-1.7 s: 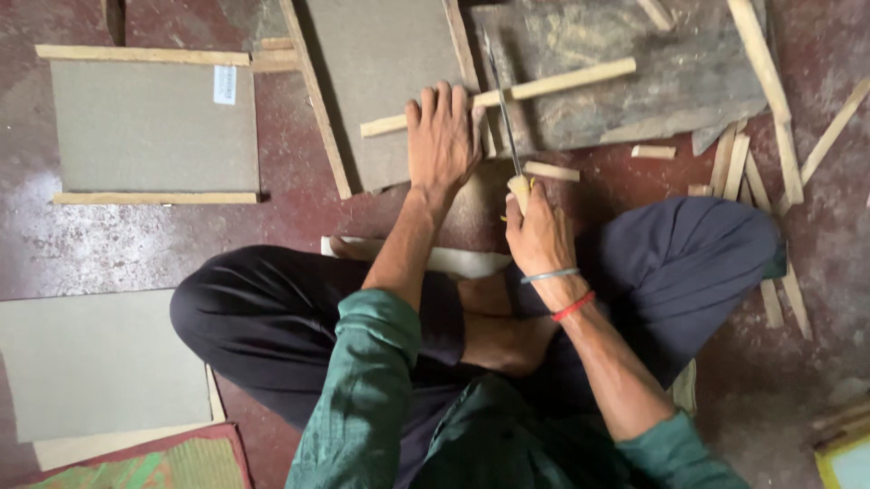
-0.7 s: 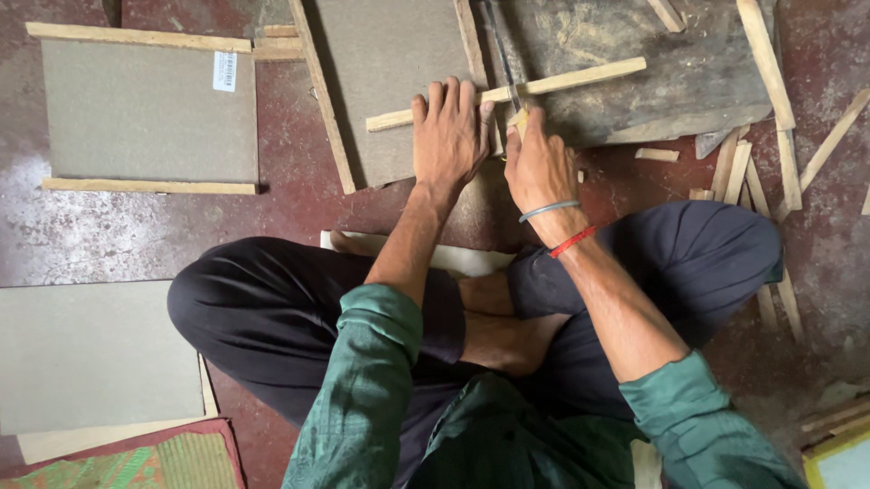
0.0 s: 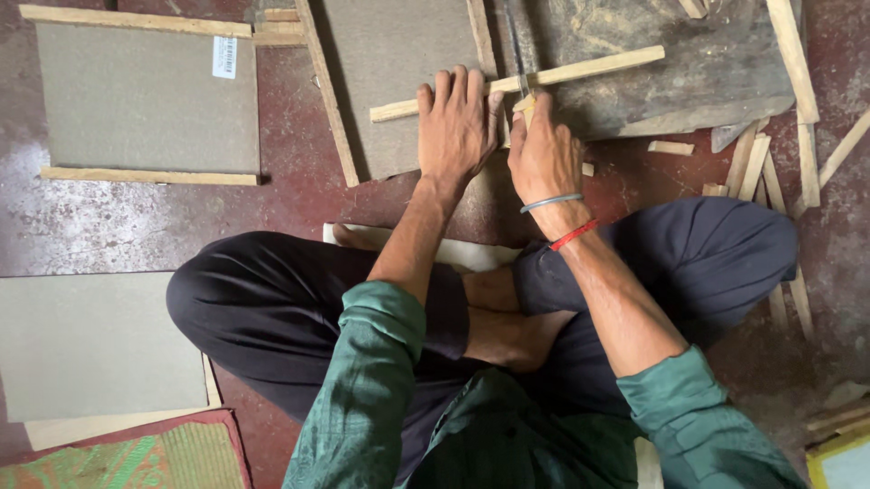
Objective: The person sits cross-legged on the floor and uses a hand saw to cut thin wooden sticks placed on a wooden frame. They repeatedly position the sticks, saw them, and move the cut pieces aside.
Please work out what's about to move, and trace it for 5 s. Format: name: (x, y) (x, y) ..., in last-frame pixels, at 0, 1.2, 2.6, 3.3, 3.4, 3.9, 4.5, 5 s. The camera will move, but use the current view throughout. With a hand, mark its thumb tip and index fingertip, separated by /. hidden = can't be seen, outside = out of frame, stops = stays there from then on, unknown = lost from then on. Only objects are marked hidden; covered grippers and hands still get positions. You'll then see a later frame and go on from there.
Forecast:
hand saw with wooden handle: (523, 82) (526, 93) (525, 145) (518, 93) (523, 84) (530, 162) (527, 131) (527, 126)
pale wooden strip: (517, 83) (521, 98) (518, 100) (517, 98) (519, 86) (522, 98) (518, 96) (522, 104)
left hand: (499, 93)/(476, 89) (503, 98)/(480, 84) (496, 107)/(475, 98) (498, 108)/(477, 102) (500, 109)/(477, 100) (499, 103)/(476, 94) (502, 111)/(478, 81) (500, 114)/(478, 103)
right hand: (518, 119)/(535, 106) (518, 136)/(531, 120) (515, 179)/(524, 166) (514, 168)/(524, 145) (509, 165)/(517, 148) (523, 198)/(528, 181) (521, 176)/(521, 148) (520, 174)/(532, 141)

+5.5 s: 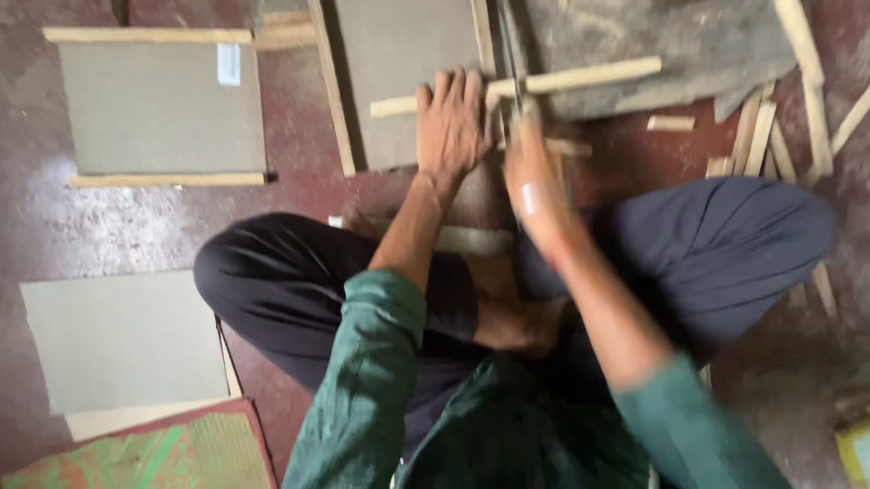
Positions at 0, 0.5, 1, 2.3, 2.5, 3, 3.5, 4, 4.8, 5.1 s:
hand saw with wooden handle: (518, 92) (523, 114) (518, 82) (520, 74) (524, 150) (518, 79) (527, 160) (522, 98) stops
pale wooden strip: (515, 86) (517, 92) (515, 86) (517, 87) (517, 102) (514, 86) (518, 106) (517, 100) (517, 89) (518, 93)
right hand: (510, 157)/(513, 136) (516, 165)/(520, 143) (510, 154)/(523, 119) (513, 136)/(525, 117) (514, 176)/(520, 155) (512, 153)/(521, 140) (518, 177)/(521, 160) (516, 148)/(523, 125) (514, 144)/(520, 137) (519, 155)/(526, 146)

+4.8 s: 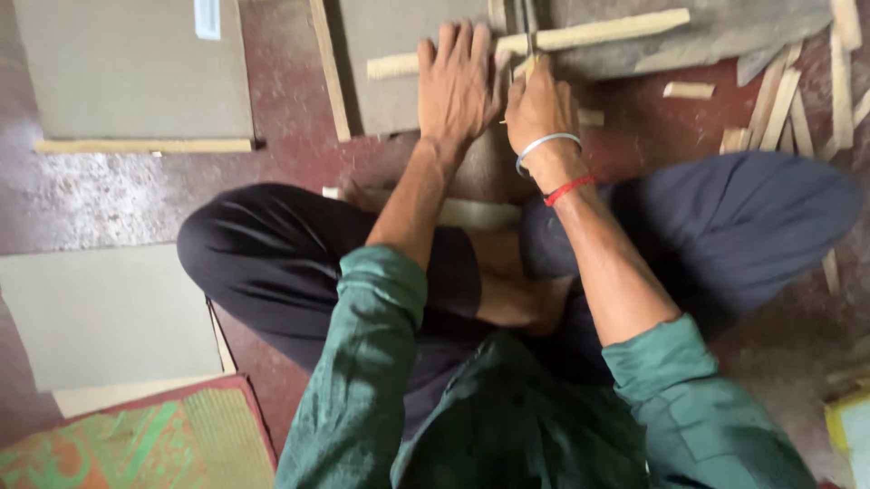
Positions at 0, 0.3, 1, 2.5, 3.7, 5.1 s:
hand saw with wooden handle: (531, 41) (533, 46) (530, 31) (529, 109) (520, 96) (512, 54)
grey board with wooden frame: (405, 34) (405, 34) (405, 34) (405, 34) (405, 34) (534, 66)
pale wooden strip: (526, 43) (527, 48) (526, 37) (524, 51) (503, 50) (438, 107)
left hand: (504, 71)/(482, 58) (508, 64)/(484, 42) (509, 71)/(480, 53) (505, 47)/(481, 34) (488, 78)/(474, 18) (476, 116)/(475, 97)
right hand: (520, 107)/(527, 98) (524, 119)/(533, 109) (515, 89)/(529, 88) (518, 137)/(539, 113) (513, 112)/(525, 84) (505, 116)/(528, 96)

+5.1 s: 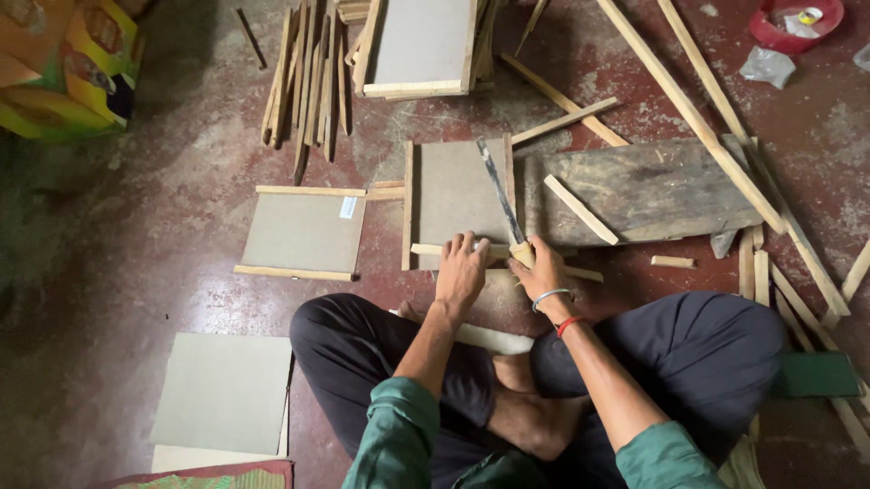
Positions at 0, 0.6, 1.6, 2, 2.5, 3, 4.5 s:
hand saw with wooden handle: (510, 220) (529, 223) (545, 243) (608, 239) (600, 230) (596, 233) (636, 185)
grey board with wooden frame: (459, 198) (462, 203) (470, 183) (462, 181) (455, 173) (463, 174) (479, 179)
pale wooden strip: (459, 250) (466, 258) (413, 228) (398, 208) (401, 143) (421, 129) (469, 120)
medium wooden stick: (564, 121) (564, 121) (564, 121) (564, 121) (564, 121) (564, 121) (539, 88)
left hand: (485, 256)/(485, 245) (428, 270)/(438, 248) (479, 244)/(471, 223) (455, 240)/(464, 219) (451, 236)/(469, 218) (445, 234)/(419, 216) (433, 228)/(421, 204)
right hand: (509, 258)/(524, 246) (512, 254)/(523, 251) (525, 273)/(530, 275) (584, 262)/(588, 257) (578, 252)/(583, 244) (575, 256)/(581, 249) (540, 138)/(531, 117)

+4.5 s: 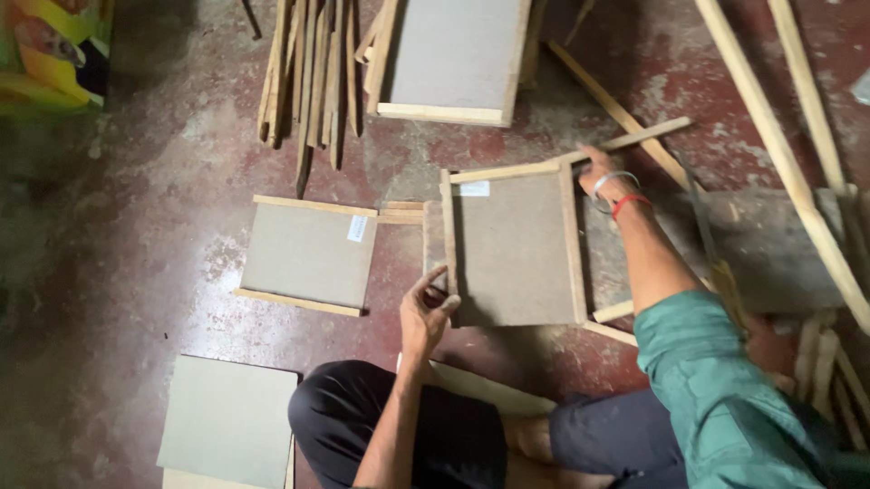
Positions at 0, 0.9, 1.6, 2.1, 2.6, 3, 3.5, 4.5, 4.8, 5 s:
medium wooden stick: (598, 148) (692, 115) (711, 249) (560, 340) (542, 340) (539, 363) (580, 286) (725, 148) stops
long wooden stick: (809, 95) (809, 95) (809, 95) (809, 95) (809, 95) (809, 95) (809, 95) (814, 92) outside outside
left hand: (456, 298)/(444, 267) (458, 304)/(446, 277) (546, 302)/(546, 288) (581, 362)/(593, 317) (571, 374)/(569, 318) (558, 363)/(544, 321) (565, 366)/(560, 323) (454, 318)/(456, 299) (464, 317)/(466, 298) (478, 315)/(481, 296)
right hand: (587, 177)/(579, 149) (650, 125)/(660, 108) (662, 329)/(692, 273) (562, 418)/(569, 378) (572, 427)/(560, 399) (559, 435)/(546, 414) (582, 362)/(573, 350) (828, 315)/(856, 311) outside outside

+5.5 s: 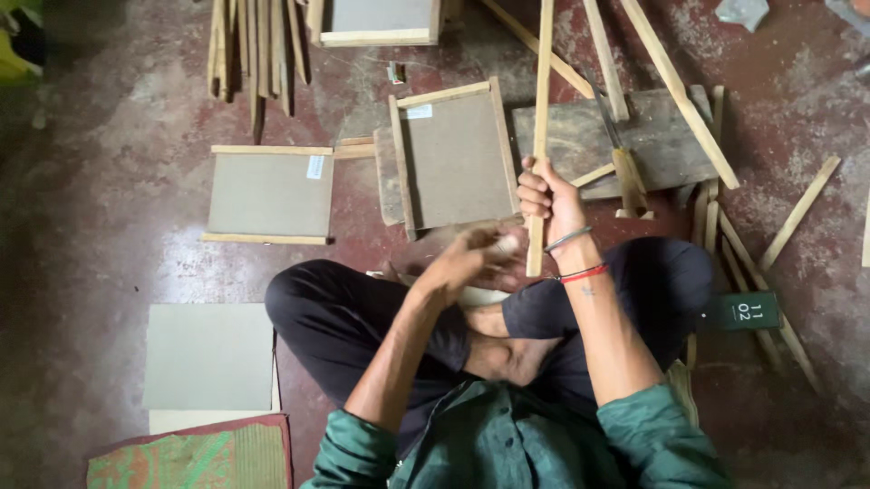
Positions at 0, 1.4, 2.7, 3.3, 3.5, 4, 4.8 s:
hand saw with wooden handle: (618, 149) (618, 149) (618, 149) (618, 149) (618, 149) (618, 149) (638, 135)
long wooden stick: (542, 95) (641, 166) (624, 179) (632, 173) (637, 172) (638, 168) (645, 158)
left hand: (514, 241)/(521, 237) (444, 242)/(444, 239) (471, 217)/(474, 202) (467, 216)/(475, 207) (467, 218)/(475, 209) (463, 216)/(469, 205) (456, 213)/(465, 203)
right hand: (548, 159)/(530, 165) (526, 209)/(522, 200) (516, 202)/(517, 201) (539, 228)/(543, 222) (535, 220)/(537, 214) (532, 208)/(535, 198) (634, 152)/(649, 139)

